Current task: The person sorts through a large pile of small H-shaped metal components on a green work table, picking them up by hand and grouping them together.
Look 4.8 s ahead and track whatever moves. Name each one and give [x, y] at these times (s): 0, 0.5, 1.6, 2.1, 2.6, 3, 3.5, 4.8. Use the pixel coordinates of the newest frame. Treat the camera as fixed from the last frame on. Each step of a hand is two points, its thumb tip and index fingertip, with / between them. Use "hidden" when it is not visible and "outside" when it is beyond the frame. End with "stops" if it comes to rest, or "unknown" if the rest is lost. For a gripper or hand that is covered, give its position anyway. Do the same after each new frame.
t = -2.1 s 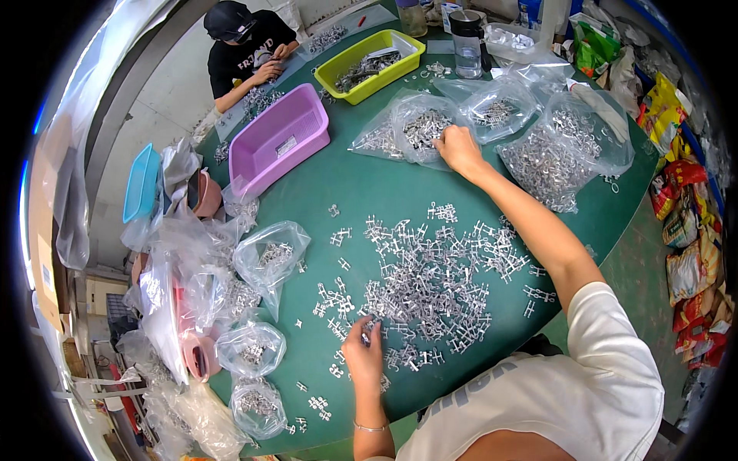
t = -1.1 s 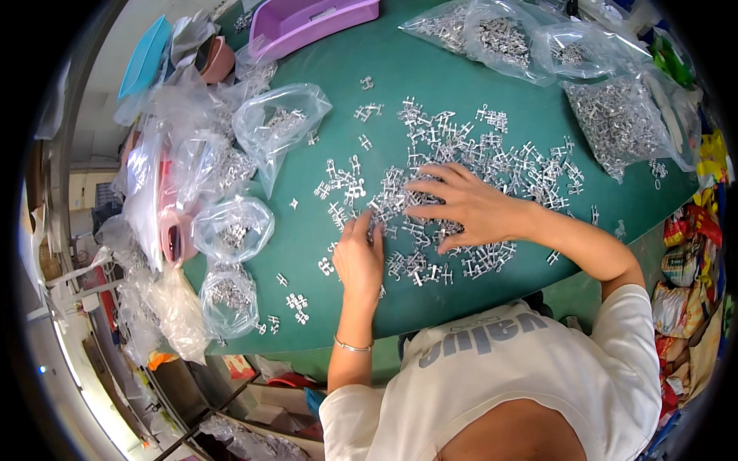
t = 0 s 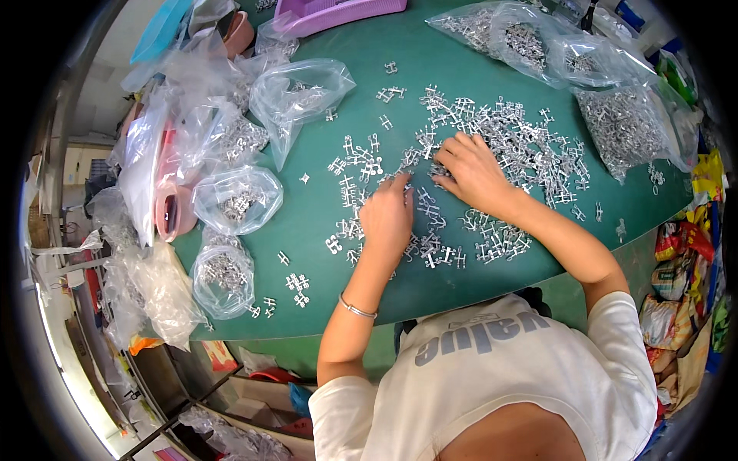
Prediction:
handful of metal components: hidden hidden [413, 212] [418, 229] [411, 237] [400, 240] [385, 249] [383, 263]
left hand: [412, 191]/[406, 177] [442, 198]/[437, 174] [434, 203]/[432, 202] [439, 218]/[443, 217] [438, 228]/[436, 226] [424, 227]/[423, 226] [406, 235]/[405, 233] [367, 246]/[385, 230]
right hand: [442, 179]/[441, 162] [482, 179]/[477, 168] [477, 179]/[481, 175] [461, 207]/[463, 209] [475, 191]/[462, 183] [591, 164]/[586, 132] [452, 206]/[445, 187] [494, 152]/[479, 181]

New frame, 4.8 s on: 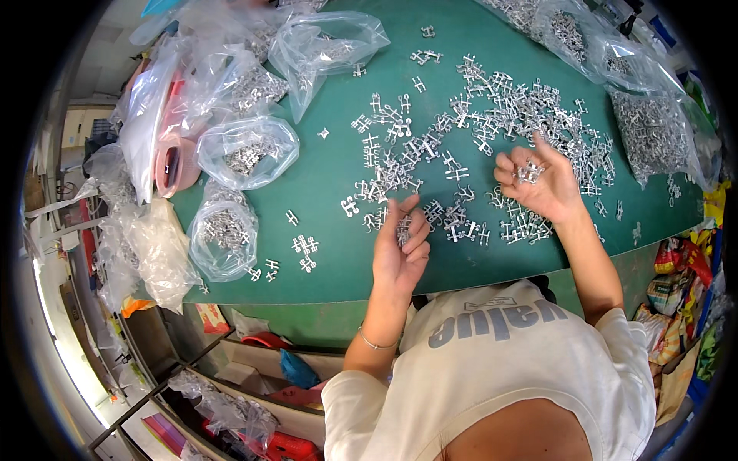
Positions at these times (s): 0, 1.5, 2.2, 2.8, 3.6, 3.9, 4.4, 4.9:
handful of metal components: [404, 229] [278, 291] hidden hidden hidden hidden hidden hidden
handful of metal components: [528, 173] [466, 217] [453, 212] [442, 208] [448, 212] [507, 187] [478, 120] [451, 73]
left hand: [387, 209]/[410, 194] [254, 286]/[260, 268] [385, 233]/[375, 210] [374, 234]/[359, 215] [363, 94]/[369, 78] [324, 32]/[325, 22] [375, 110]/[368, 93] [372, 83]/[370, 71]
right hand: [532, 130]/[516, 157] [443, 219]/[438, 226] [417, 220]/[409, 205] [432, 215]/[428, 204] [442, 222]/[438, 207] [487, 159]/[473, 165] [443, 59]/[447, 46] [433, 89]/[435, 72]

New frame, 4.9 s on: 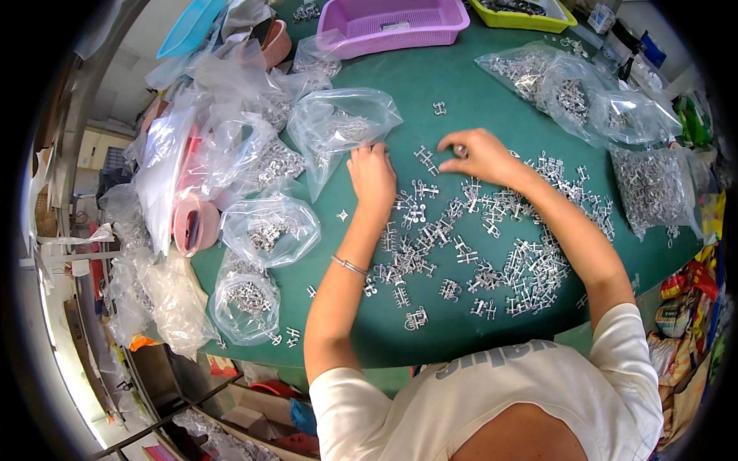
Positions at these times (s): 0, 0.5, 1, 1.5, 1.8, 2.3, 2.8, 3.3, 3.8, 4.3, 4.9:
handful of metal components: [460, 151] [479, 168] [474, 110] [459, 126] [450, 136] [433, 154] [441, 227] hidden hidden hidden hidden
handful of metal components: hidden hidden [394, 171] [428, 256] [411, 267] [401, 284] [414, 279] [433, 305] [375, 237] hidden hidden
left hand: [385, 159]/[383, 147] [426, 165]/[420, 145] [383, 160]/[394, 151] [416, 228]/[441, 225] [403, 238]/[418, 238] [391, 254]/[402, 256] [403, 246]/[425, 238] [427, 265]/[436, 285] [384, 230]/[377, 216] [396, 215]/[393, 208] [417, 270]/[414, 255]
right hand: [444, 170]/[445, 151] [458, 147]/[452, 157] [454, 87]/[451, 95] [431, 250]/[421, 239] [443, 113]/[442, 99] [416, 172]/[408, 163] [425, 247]/[425, 242] [701, 177]/[702, 164] [436, 214]/[427, 200] [439, 207]/[424, 200] [255, 118]/[251, 114]

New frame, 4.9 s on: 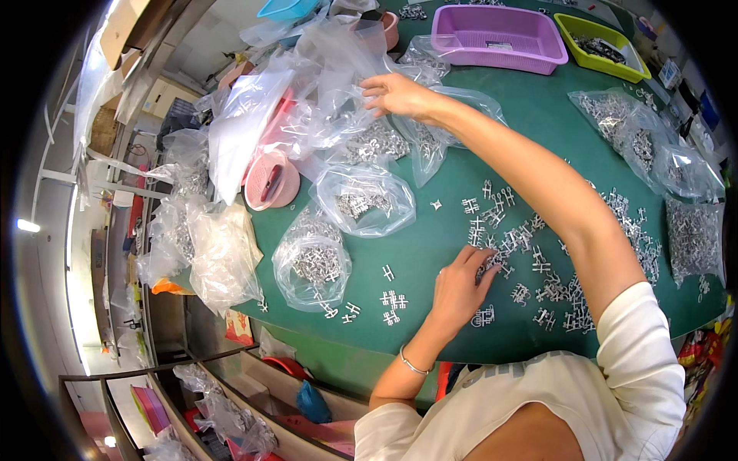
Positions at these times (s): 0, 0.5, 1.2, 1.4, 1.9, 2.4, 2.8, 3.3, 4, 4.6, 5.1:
handful of metal components: hidden hidden [479, 265] [489, 270] [514, 282] [494, 287] [484, 286] [447, 264] [445, 258] [453, 306] hidden
left hand: [492, 268]/[492, 253] [464, 251]/[461, 236] [497, 266]/[497, 249] [527, 263]/[529, 247] [533, 262]/[534, 256] [492, 251]/[508, 264] [473, 246]/[500, 263] [462, 244]/[467, 248] [456, 251]/[453, 244] [466, 304]/[456, 286] [499, 270]/[497, 253]
right hand: [365, 96]/[358, 91] [527, 266]/[515, 242] [584, 267]/[583, 261] [593, 265]/[591, 259] [573, 248]/[568, 240] [566, 282]/[572, 266] [598, 249]/[592, 253] [569, 254]/[558, 267] [514, 268]/[517, 254] [533, 274]/[532, 257] [554, 291]/[555, 273]

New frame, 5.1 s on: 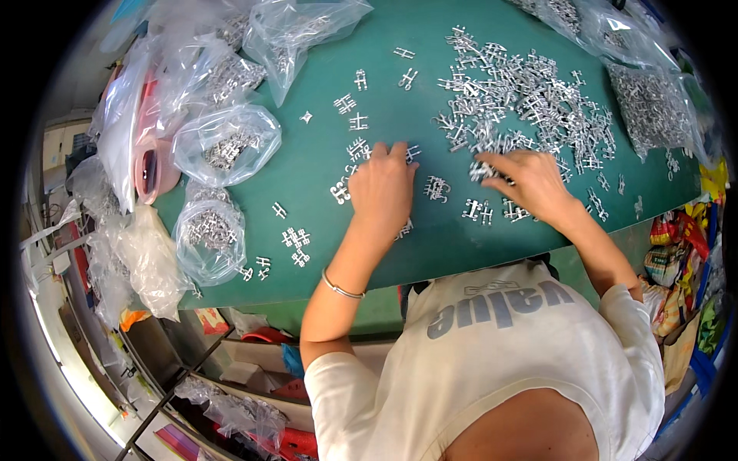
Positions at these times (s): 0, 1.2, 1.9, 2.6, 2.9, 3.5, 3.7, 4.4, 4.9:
handful of metal components: hidden [468, 233] hidden hidden hidden [512, 185] [497, 184] [385, 89] [440, 114]
handful of metal components: hidden [579, 202] [564, 198] [607, 208] [595, 198] [566, 176] [567, 178] [570, 173] [543, 122]
left hand: [412, 168]/[403, 148] [484, 231]/[480, 206] [469, 203]/[466, 182] [517, 197]/[518, 170] [530, 183]/[522, 170] [524, 186]/[519, 173] [515, 177]/[512, 162] [414, 80]/[404, 61] [471, 107]/[470, 77]
right hand: [490, 181]/[485, 159] [591, 189]/[583, 185] [552, 195]/[563, 183] [608, 181]/[598, 183] [565, 174]/[573, 158] [561, 177]/[564, 165] [558, 180]/[562, 168] [557, 167]/[559, 160] [515, 118]/[502, 103]

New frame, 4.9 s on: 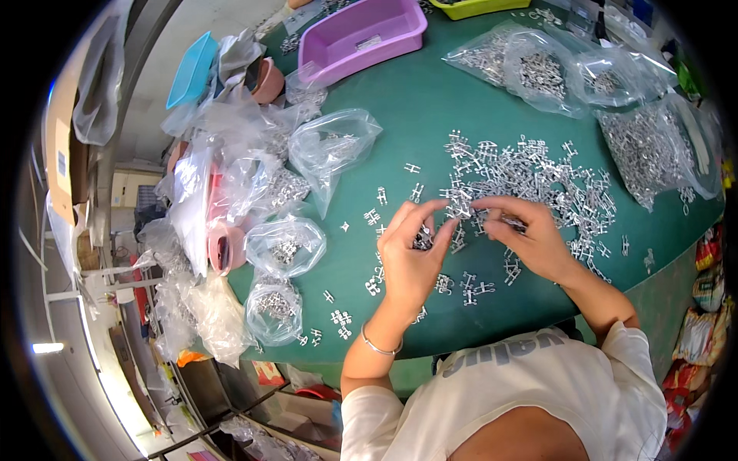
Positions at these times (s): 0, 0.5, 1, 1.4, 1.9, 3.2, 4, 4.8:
handful of metal components: [423, 237] [472, 225] hidden hidden hidden [499, 238] [502, 248] [507, 251]
handful of metal components: [513, 222] [663, 234] hidden hidden hidden [604, 204] [599, 197] [625, 237]
left hand: [450, 224]/[443, 203] [491, 224]/[484, 197] [524, 211]/[525, 182] [490, 211]/[492, 186] [523, 221]/[524, 201] [513, 206]/[517, 198] [515, 221]/[522, 214] [520, 223]/[527, 216]
right hand: [486, 226]/[477, 213] [659, 217]/[653, 215] [676, 200]/[676, 199] [590, 207]/[594, 200] [579, 197]/[583, 192] [603, 182]/[595, 183] [594, 199]/[598, 189] [619, 214]/[613, 215]

